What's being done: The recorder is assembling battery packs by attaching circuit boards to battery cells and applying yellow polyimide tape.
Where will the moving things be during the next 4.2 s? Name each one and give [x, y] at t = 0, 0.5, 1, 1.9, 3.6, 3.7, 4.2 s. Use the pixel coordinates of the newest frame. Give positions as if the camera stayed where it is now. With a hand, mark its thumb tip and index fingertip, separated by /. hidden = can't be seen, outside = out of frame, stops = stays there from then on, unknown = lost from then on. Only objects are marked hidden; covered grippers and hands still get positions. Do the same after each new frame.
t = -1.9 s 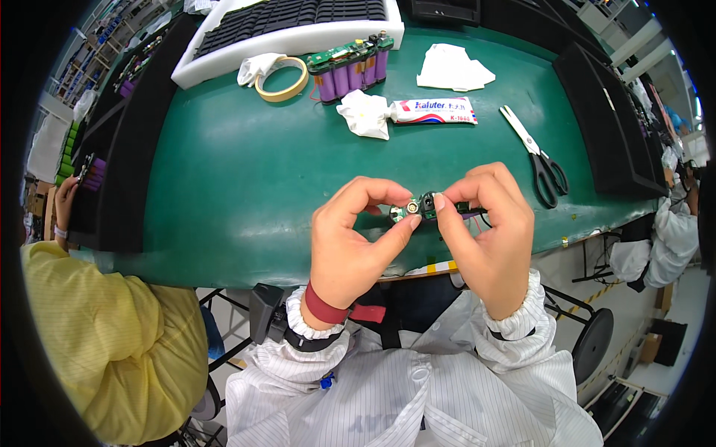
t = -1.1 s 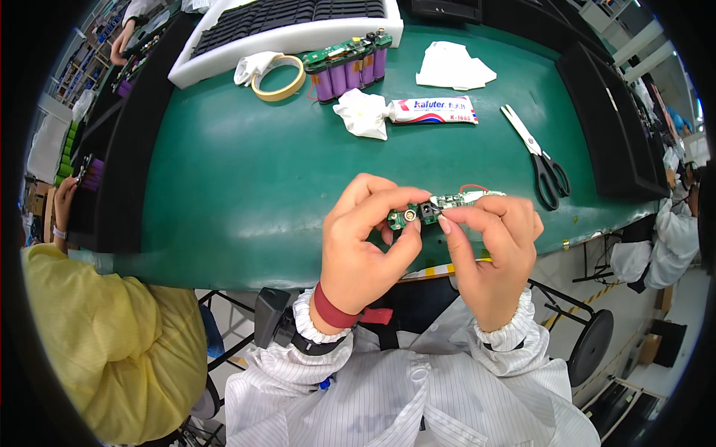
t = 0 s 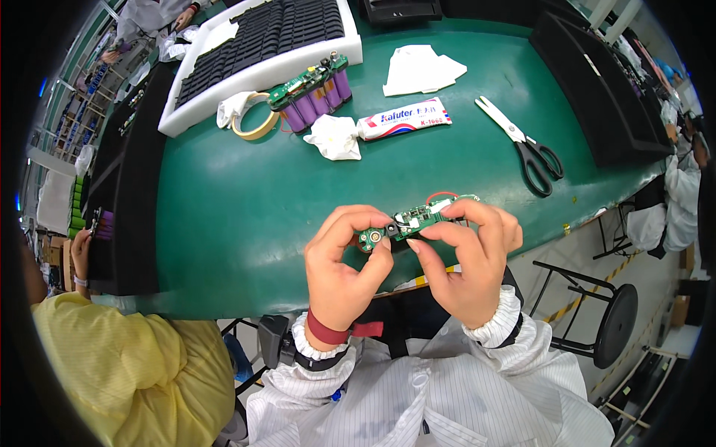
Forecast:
left hand: [381, 242]/[382, 223] [385, 251]/[386, 232] [398, 254]/[390, 242] [384, 236]/[387, 231] [372, 248]/[372, 206] [377, 254]/[376, 209] [402, 239]/[352, 209]
right hand: [418, 243]/[428, 232] [422, 246]/[432, 222] [428, 258]/[437, 234] [420, 250]/[425, 225] [419, 246]/[426, 224] [420, 247]/[427, 225] [419, 266]/[440, 220]

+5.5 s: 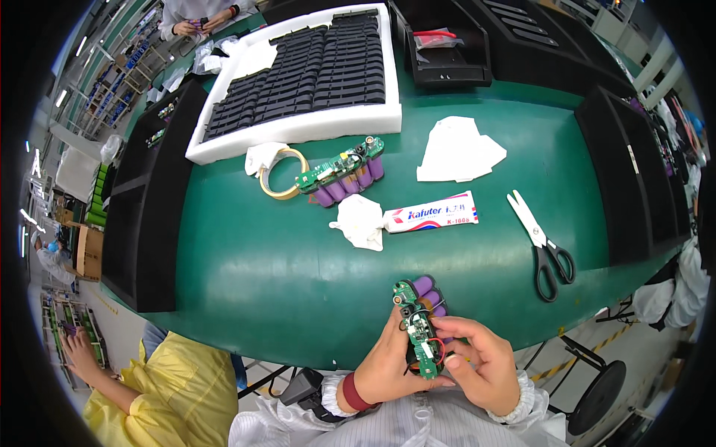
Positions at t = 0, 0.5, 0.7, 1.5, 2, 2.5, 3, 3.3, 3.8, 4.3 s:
purple battery pack with green circuit board: [421, 324] [431, 303] [420, 300] [396, 303] [392, 296] [397, 291] [396, 290] [396, 287] [399, 283] [399, 282]
left hand: [445, 377]/[429, 305] [397, 343]/[422, 287] [381, 333]/[410, 287] [372, 334]/[391, 288] [395, 321]/[380, 288] [394, 309]/[388, 290] [391, 309]/[387, 289] [389, 309]/[387, 292] [387, 307]/[394, 293] [387, 305]/[395, 292]
right hand: [437, 362]/[438, 323] [438, 362]/[445, 299] [436, 366]/[432, 310] [427, 328]/[429, 298] [418, 305]/[420, 292] [417, 301]/[420, 287] [416, 300]/[418, 286] [419, 307]/[413, 289] [413, 302]/[416, 292] [419, 304]/[420, 292]

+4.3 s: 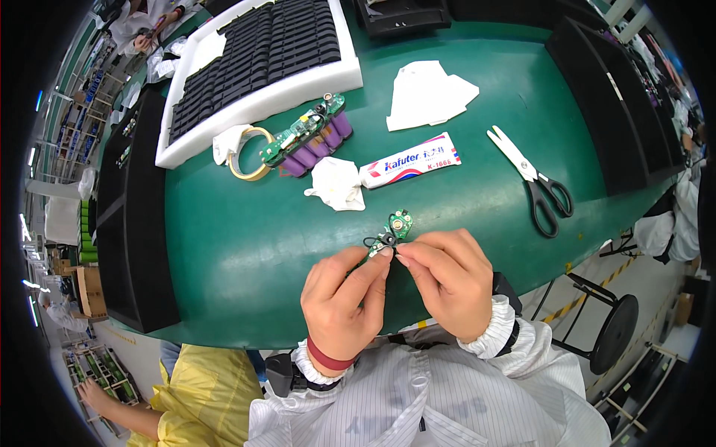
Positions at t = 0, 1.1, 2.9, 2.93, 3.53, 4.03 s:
right hand: [413, 261]/[410, 247] [413, 260]/[403, 246] [425, 262]/[401, 239] [426, 262]/[402, 239] [426, 257]/[407, 235] [429, 255]/[409, 242]

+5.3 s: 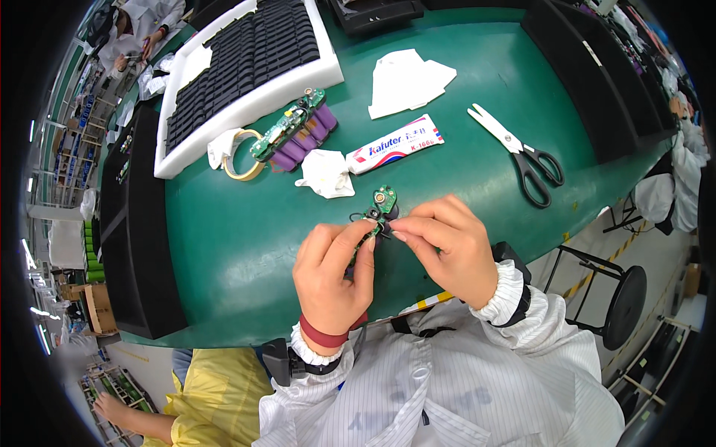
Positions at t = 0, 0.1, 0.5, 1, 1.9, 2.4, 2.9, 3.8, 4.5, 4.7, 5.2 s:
purple battery pack with green circuit board: [375, 223] [372, 225] [373, 223] [375, 226] [353, 240] [351, 223] [340, 224] [400, 233] [405, 249] stops
left hand: [367, 242]/[369, 225] [365, 242]/[367, 225] [366, 238]/[367, 222] [369, 238]/[369, 224] [350, 245]/[337, 216] [346, 231]/[325, 200] [345, 224]/[317, 202] [336, 247]/[334, 232] [394, 278]/[374, 244] [393, 266]/[373, 241] [393, 267]/[373, 242]
right hand: [405, 233]/[402, 224] [400, 233]/[401, 226] [393, 226]/[399, 226] [395, 227]/[399, 226] [392, 417]/[335, 369] outside unknown

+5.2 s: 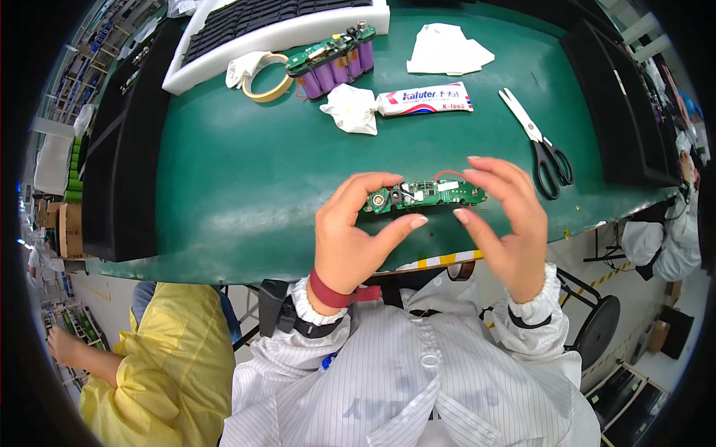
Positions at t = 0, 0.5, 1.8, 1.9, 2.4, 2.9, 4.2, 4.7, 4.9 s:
purple battery pack with green circuit board: [425, 196] [410, 197] [410, 196] [410, 193] [410, 193] [412, 191] [424, 173] [420, 172] [420, 178]
left hand: [407, 213]/[393, 182] [383, 209]/[388, 183] [384, 208]/[390, 186] [386, 207]/[390, 186] [398, 209]/[390, 183] [397, 208]/[388, 184] [400, 184]/[382, 169] [402, 191]/[388, 175] [406, 195]/[388, 180]
right hand: [464, 214]/[469, 174] [421, 216]/[425, 186] [434, 219]/[424, 206] [431, 214]/[427, 202] [428, 205]/[431, 197] [430, 207]/[432, 192] [437, 221]/[420, 189] [451, 204]/[428, 183] [447, 195]/[436, 182]

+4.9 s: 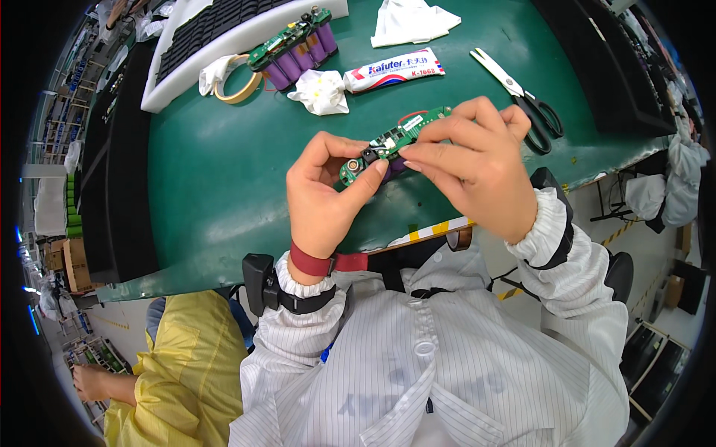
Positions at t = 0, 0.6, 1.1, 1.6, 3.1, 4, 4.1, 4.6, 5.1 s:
purple battery pack with green circuit board: [394, 145] [386, 153] [375, 167] [373, 169] [393, 159] [375, 143] stops
roll of amber polyimide tape: [460, 238] [460, 238] [460, 238] [460, 238] [460, 238] [460, 238] [460, 238] [459, 234] [476, 272]
left hand: [383, 165]/[362, 154] [378, 165]/[358, 158] [378, 168]/[362, 153] [372, 175]/[364, 156] [354, 178]/[343, 154] [437, 177]/[455, 121] [438, 209]/[453, 170] [443, 237]/[438, 210] [467, 239]/[471, 239]
right hand: [426, 160]/[410, 146] [422, 153]/[415, 136] [425, 157]/[409, 137] [426, 161]/[425, 147] [487, 146]/[482, 126] [511, 189]/[508, 180] [516, 192]/[513, 182] [574, 206]/[572, 193] [534, 125]/[537, 106]

